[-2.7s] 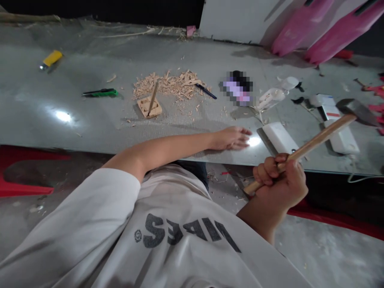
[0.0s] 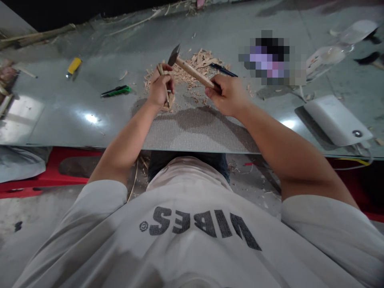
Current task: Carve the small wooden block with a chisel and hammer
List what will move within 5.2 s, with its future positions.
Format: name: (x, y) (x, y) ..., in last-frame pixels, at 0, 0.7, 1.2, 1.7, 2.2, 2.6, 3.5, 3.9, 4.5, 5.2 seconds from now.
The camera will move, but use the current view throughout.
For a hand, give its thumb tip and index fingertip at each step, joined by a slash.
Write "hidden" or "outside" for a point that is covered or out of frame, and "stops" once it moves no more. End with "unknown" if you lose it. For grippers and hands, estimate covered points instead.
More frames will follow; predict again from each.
wooden-handled hammer: (192, 73) (194, 74) (195, 66) (185, 73) (206, 52) (201, 54) (191, 57) (186, 61) (188, 63) (189, 62)
left hand: (174, 73)/(164, 82) (151, 48)/(159, 83) (160, 53)/(162, 88) (178, 71)/(167, 90) (179, 76)/(166, 93) (162, 76)/(152, 89) (163, 72)/(161, 87) (170, 64)/(164, 86) stops
right hand: (199, 89)/(212, 93) (203, 91)/(212, 93) (208, 88)/(214, 90) (201, 89)/(209, 95) (214, 74)/(217, 86) (213, 78)/(216, 90) (207, 85)/(212, 93) (203, 89)/(211, 95) stops

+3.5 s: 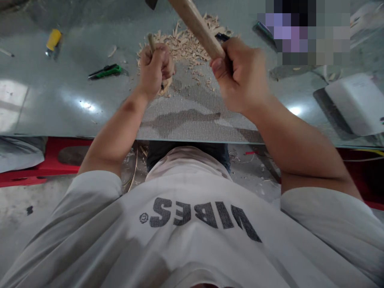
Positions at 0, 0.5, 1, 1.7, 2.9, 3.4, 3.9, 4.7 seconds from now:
wooden-handled hammer: (192, 20) (186, 27) (189, 30) (190, 29) (226, 14) (232, 15) (244, 9) (209, 21)
thin chisel: (157, 62) (162, 58) (163, 60) stops
left hand: (159, 46)/(157, 66) (166, 35)/(160, 64) (163, 37)/(164, 65) (166, 35)/(163, 65) (175, 45)/(170, 66) (177, 49)/(168, 64) (167, 47)/(167, 63) (167, 43)/(166, 62)
right hand: (212, 60)/(217, 71) (207, 66)/(216, 74) (210, 66)/(216, 73) (211, 65)/(218, 72) (228, 37)/(229, 56) (226, 40)/(233, 61) (241, 29)/(232, 51) (215, 60)/(228, 68)

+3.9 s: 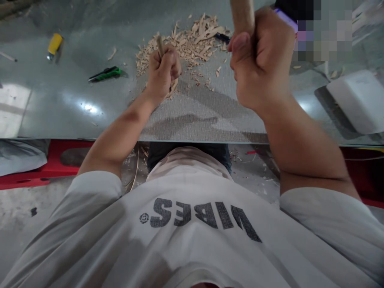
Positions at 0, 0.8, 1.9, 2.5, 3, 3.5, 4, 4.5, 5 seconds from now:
wooden-handled hammer: (241, 8) (206, 21) (192, 26) (197, 23) (189, 29) (190, 41) (191, 36) (233, 22) (215, 26)
left hand: (165, 48)/(165, 64) (165, 44)/(165, 63) (160, 38)/(162, 60) (165, 36)/(164, 63) (162, 33)/(160, 63) (166, 46)/(165, 62) (175, 40)/(170, 66) (177, 47)/(170, 67) (175, 47)/(171, 66)
right hand: (238, 29)/(230, 51) (214, 59)/(226, 68) (211, 62)/(226, 69) (210, 59)/(222, 68) (210, 65)/(221, 71) (212, 71)/(226, 79) (215, 65)/(227, 70) (222, 47)/(226, 62) (223, 53)/(234, 65)

